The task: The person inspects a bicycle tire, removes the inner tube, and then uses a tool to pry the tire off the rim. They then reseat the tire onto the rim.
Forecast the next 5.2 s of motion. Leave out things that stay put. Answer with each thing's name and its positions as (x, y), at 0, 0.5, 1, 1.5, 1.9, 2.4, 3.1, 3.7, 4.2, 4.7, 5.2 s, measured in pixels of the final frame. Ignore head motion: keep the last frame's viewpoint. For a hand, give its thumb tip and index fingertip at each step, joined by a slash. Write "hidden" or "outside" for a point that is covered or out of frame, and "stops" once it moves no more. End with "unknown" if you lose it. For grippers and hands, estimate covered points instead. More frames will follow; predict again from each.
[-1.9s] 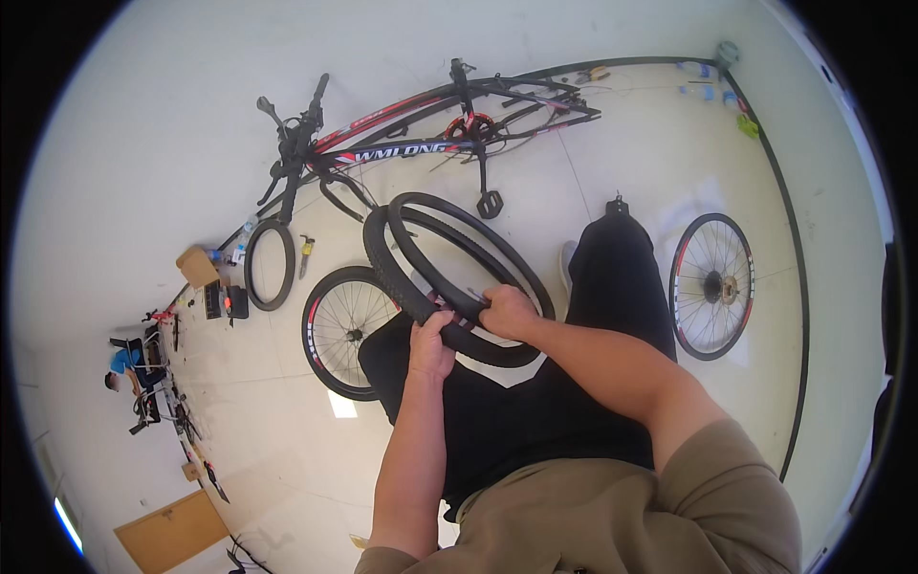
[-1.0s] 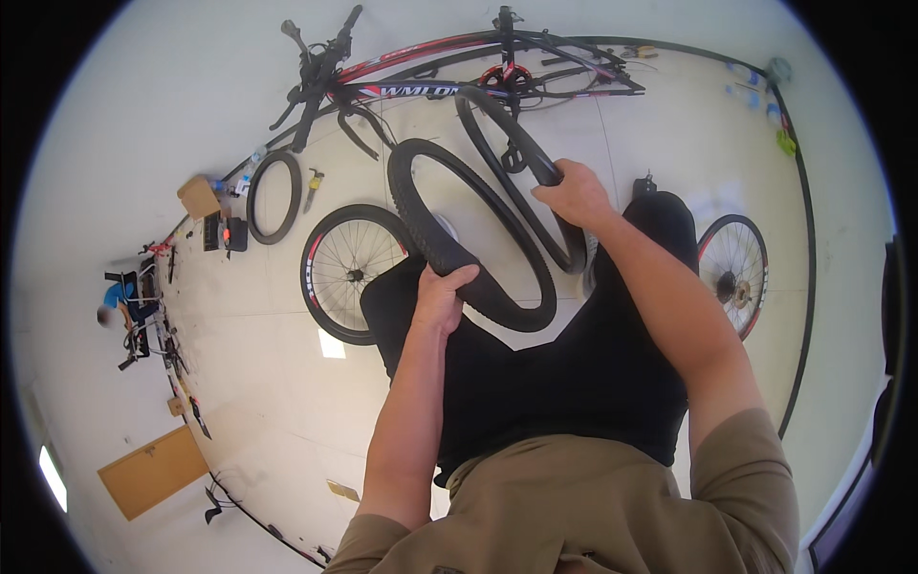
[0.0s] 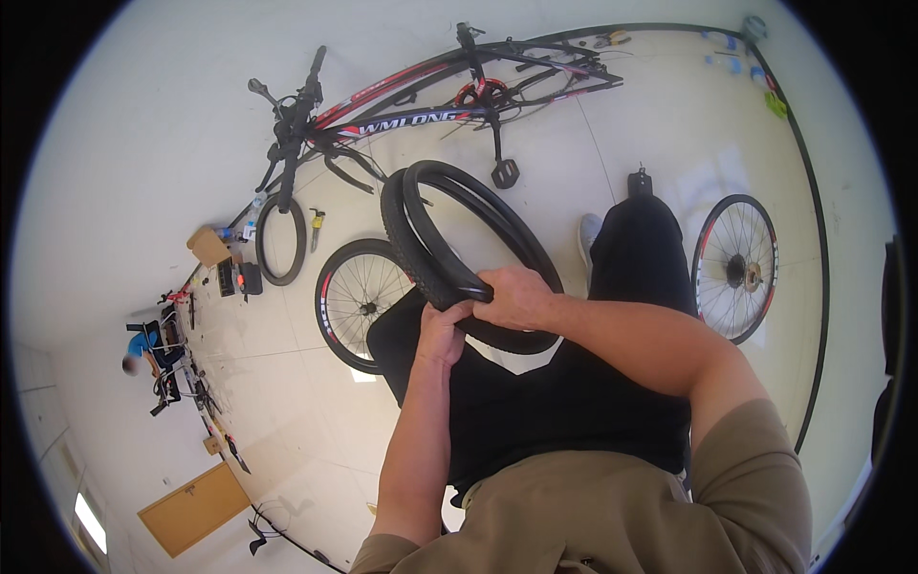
black inner tube: (482, 244) (483, 243) (485, 243) (485, 238) (486, 236) (487, 235) (489, 235) (493, 236) (493, 239) (494, 232) (496, 228)
screwdriver with dark handle: hidden hidden hidden hidden (519, 300) (514, 298) (511, 301) (516, 304) (524, 310) (536, 312) (542, 304)
left hand: (471, 303)/(469, 284) (470, 302)/(468, 285) (470, 301)/(467, 284) (472, 302)/(468, 284) (475, 304)/(471, 283) (481, 306)/(474, 282) (491, 308)/(466, 277) (487, 319)/(484, 294) (491, 321)/(488, 294) (506, 304)/(496, 271) (513, 287)/(483, 259)
right hand: (478, 306)/(484, 291) (478, 310)/(485, 296) (479, 311)/(487, 292) (488, 289)/(488, 278) (494, 287)/(485, 276) (498, 292)/(491, 285) (493, 305)/(490, 298) (503, 313)/(497, 308) (508, 317)/(504, 315) (516, 298)/(511, 288) (519, 290)/(520, 281)

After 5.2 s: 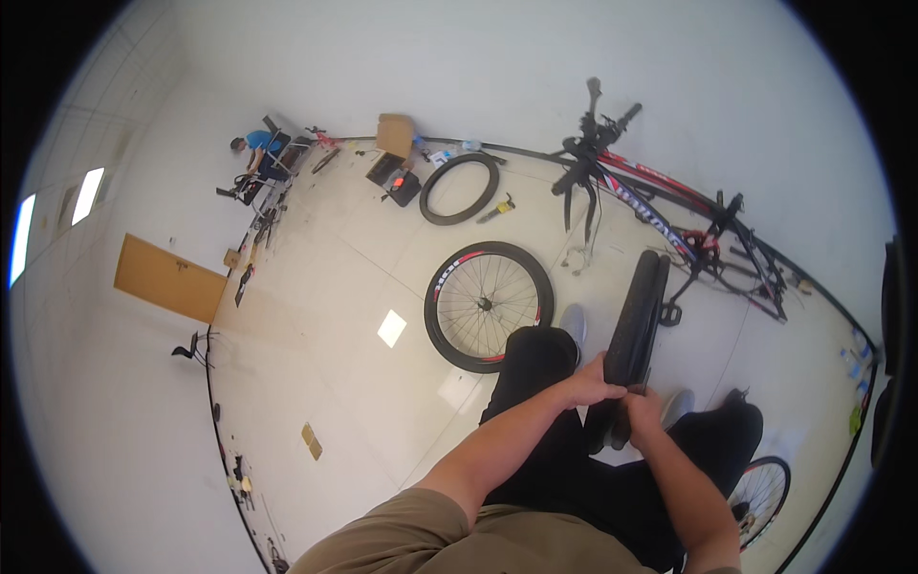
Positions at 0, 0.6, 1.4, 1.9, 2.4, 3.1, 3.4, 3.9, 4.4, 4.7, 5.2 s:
black knobby bicycle tire: (624, 352) (631, 352) (635, 353) (645, 357) (633, 354) (628, 354) (630, 354) (630, 354) (628, 348) (634, 345) (628, 353)
black inner tube: (647, 344) (648, 353) (649, 365) (656, 372) (655, 357) stops
screwdriver with dark handle: (625, 420) (644, 408) (647, 411) (659, 395) (635, 397) (627, 392) (623, 395) (619, 395) (611, 400) (609, 394) (617, 395)
left hand: (624, 392)/(618, 355) (640, 392)/(641, 374) (636, 384)/(641, 368) (636, 406)/(651, 378) (616, 406)/(627, 378) (603, 360)/(607, 354) (605, 362)/(608, 356) (604, 362)/(611, 355) (599, 357)/(602, 347) (601, 355)/(606, 347) (605, 362)/(608, 354)
right hand: (623, 398)/(625, 392) (639, 399)/(637, 386) (642, 397)/(638, 386) (659, 377)/(654, 370) (633, 375)/(632, 372) (616, 367)/(616, 370) (613, 371)/(611, 374) (607, 376)/(606, 371) (606, 369)/(600, 371) (608, 369)/(605, 374) (611, 375)/(608, 378)

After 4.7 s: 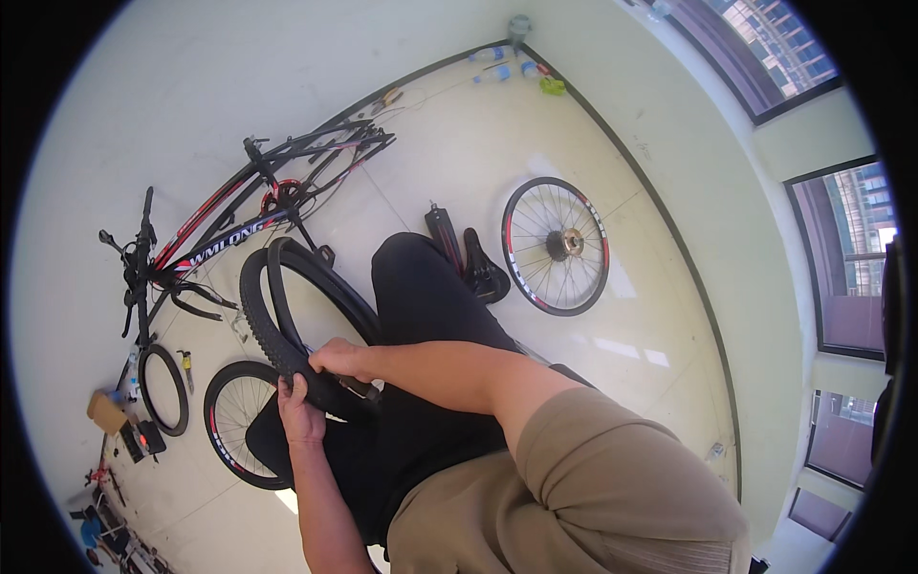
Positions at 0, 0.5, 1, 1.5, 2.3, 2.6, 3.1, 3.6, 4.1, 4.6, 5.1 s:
black knobby bicycle tire: (301, 333) (304, 344) (305, 346) (305, 356) (296, 355) (258, 334) (292, 333) (293, 344) (292, 356) stops
black inner tube: (323, 316) (321, 322) (321, 322) (319, 332) (313, 331) (273, 313) (303, 310) (299, 321) (300, 328) stops
left hand: (295, 373)/(294, 361) (302, 373)/(299, 363) (299, 372)/(301, 359) (263, 340)/(284, 344) (263, 348)/(269, 348) (249, 351)/(252, 350) (330, 362)/(324, 352) (291, 352)/(282, 352) (290, 372)/(289, 363) (301, 370)/(301, 363) (313, 367)/(292, 363)
right hand: (314, 368)/(320, 371) (321, 367)/(324, 370) (313, 369)/(308, 366) (321, 387)/(323, 381) (320, 388)/(309, 380) (317, 382)/(298, 372) (325, 353)/(320, 353) (321, 372)/(325, 371) (321, 373)/(324, 373) (336, 376)/(330, 378) (344, 378)/(341, 377)

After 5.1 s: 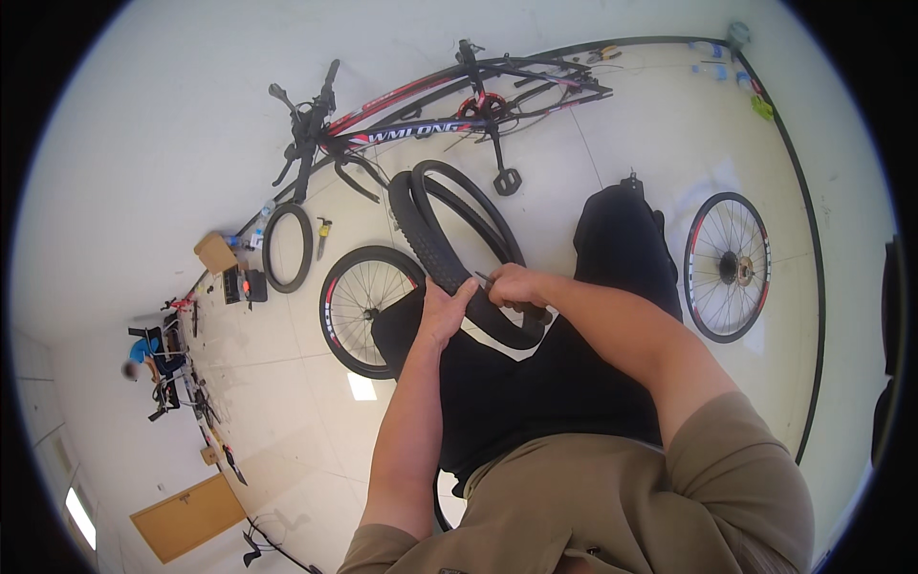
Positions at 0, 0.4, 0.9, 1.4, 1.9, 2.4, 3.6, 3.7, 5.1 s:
black inner tube: (473, 244) (474, 244) (470, 243) (477, 238) (481, 236) (474, 238) (480, 243) (477, 248) (464, 226)
screwdriver with dark handle: (512, 296) (512, 298) (506, 290) (517, 290) (535, 284) (532, 281) (533, 296) (531, 298) (518, 283)
left hand: (474, 280)/(452, 267) (473, 279)/(454, 270) (470, 279)/(452, 267) (481, 278)/(464, 263) (494, 261)/(471, 258) (471, 249)/(469, 251) (442, 257)/(459, 251) (438, 258)/(457, 252) (477, 278)/(470, 266)
right hand: (500, 303)/(495, 301) (497, 305)/(495, 302) (487, 301)/(481, 293) (488, 304)/(495, 291) (506, 285)/(505, 277) (505, 285)/(503, 279) (506, 311)/(504, 299) (505, 313)/(505, 300) (497, 278)/(488, 269)

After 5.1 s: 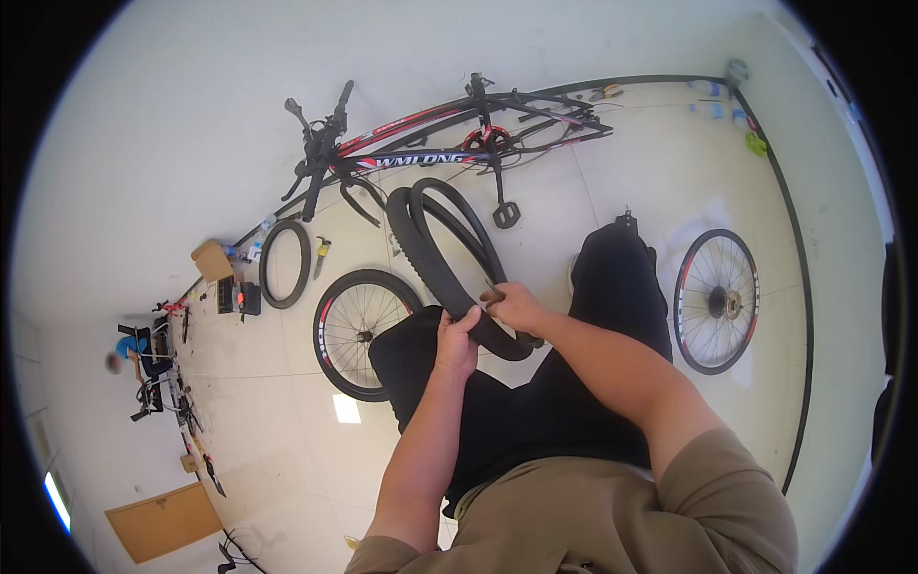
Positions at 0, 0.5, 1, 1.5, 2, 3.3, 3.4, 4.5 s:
black knobby bicycle tire: (456, 274) (460, 278) (463, 285) (465, 289) (466, 289) (464, 296) (463, 289) (468, 272)
black inner tube: (465, 255) (469, 258) (469, 265) (473, 270) (476, 268) (475, 275) (471, 266) (474, 250)
screwdriver with dark handle: (514, 313) (504, 308) (507, 321) (522, 309) (524, 284) (495, 317) (494, 318) (513, 313)
left hand: (474, 306)/(468, 294) (490, 319)/(482, 307) (454, 304)/(461, 292) (453, 305)/(454, 294) (462, 312)/(457, 297) (435, 287)/(444, 278) (438, 290)/(439, 277) (488, 327)/(475, 298)
right hand: (493, 307)/(485, 298) (471, 301)/(476, 299) (474, 325)/(478, 311) (485, 291)/(489, 291) (500, 263)/(501, 263) (462, 332)/(467, 316) (463, 336)/(469, 314) (473, 308)/(479, 292)

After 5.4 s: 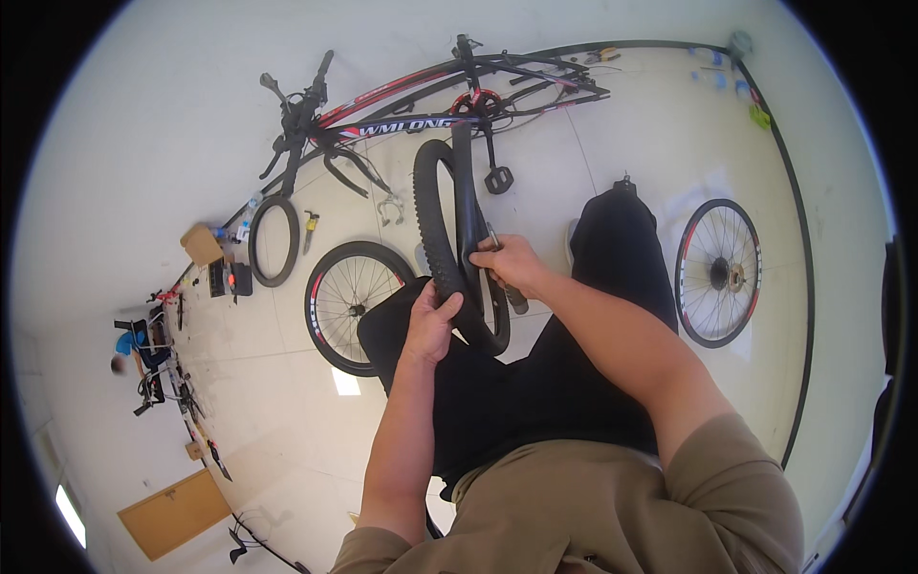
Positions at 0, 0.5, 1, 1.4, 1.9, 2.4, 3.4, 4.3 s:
black knobby bicycle tire: (459, 248) (458, 252) (458, 255) (457, 255) (453, 262) (452, 263) (452, 266) (461, 263)
black inner tube: (473, 227) (470, 232) (462, 230) (461, 226) (453, 236) (452, 236) (458, 244) (463, 236)
screwdriver with dark handle: (506, 271) (505, 279) (502, 279) (505, 278) (505, 283) (506, 298) (524, 242) (508, 299)
left hand: (461, 295)/(456, 274) (453, 278)/(443, 263) (451, 283)/(448, 264) (460, 274)/(449, 257) (449, 276)/(449, 265) (451, 277)/(440, 269) (452, 291)/(436, 273) (470, 304)/(458, 280)
right hand: (473, 257)/(478, 256) (469, 268)/(472, 266) (470, 267)/(472, 268) (484, 270)/(463, 257) (474, 286)/(462, 275) (468, 315)/(454, 274) (495, 229)/(494, 222) (467, 286)/(471, 290)

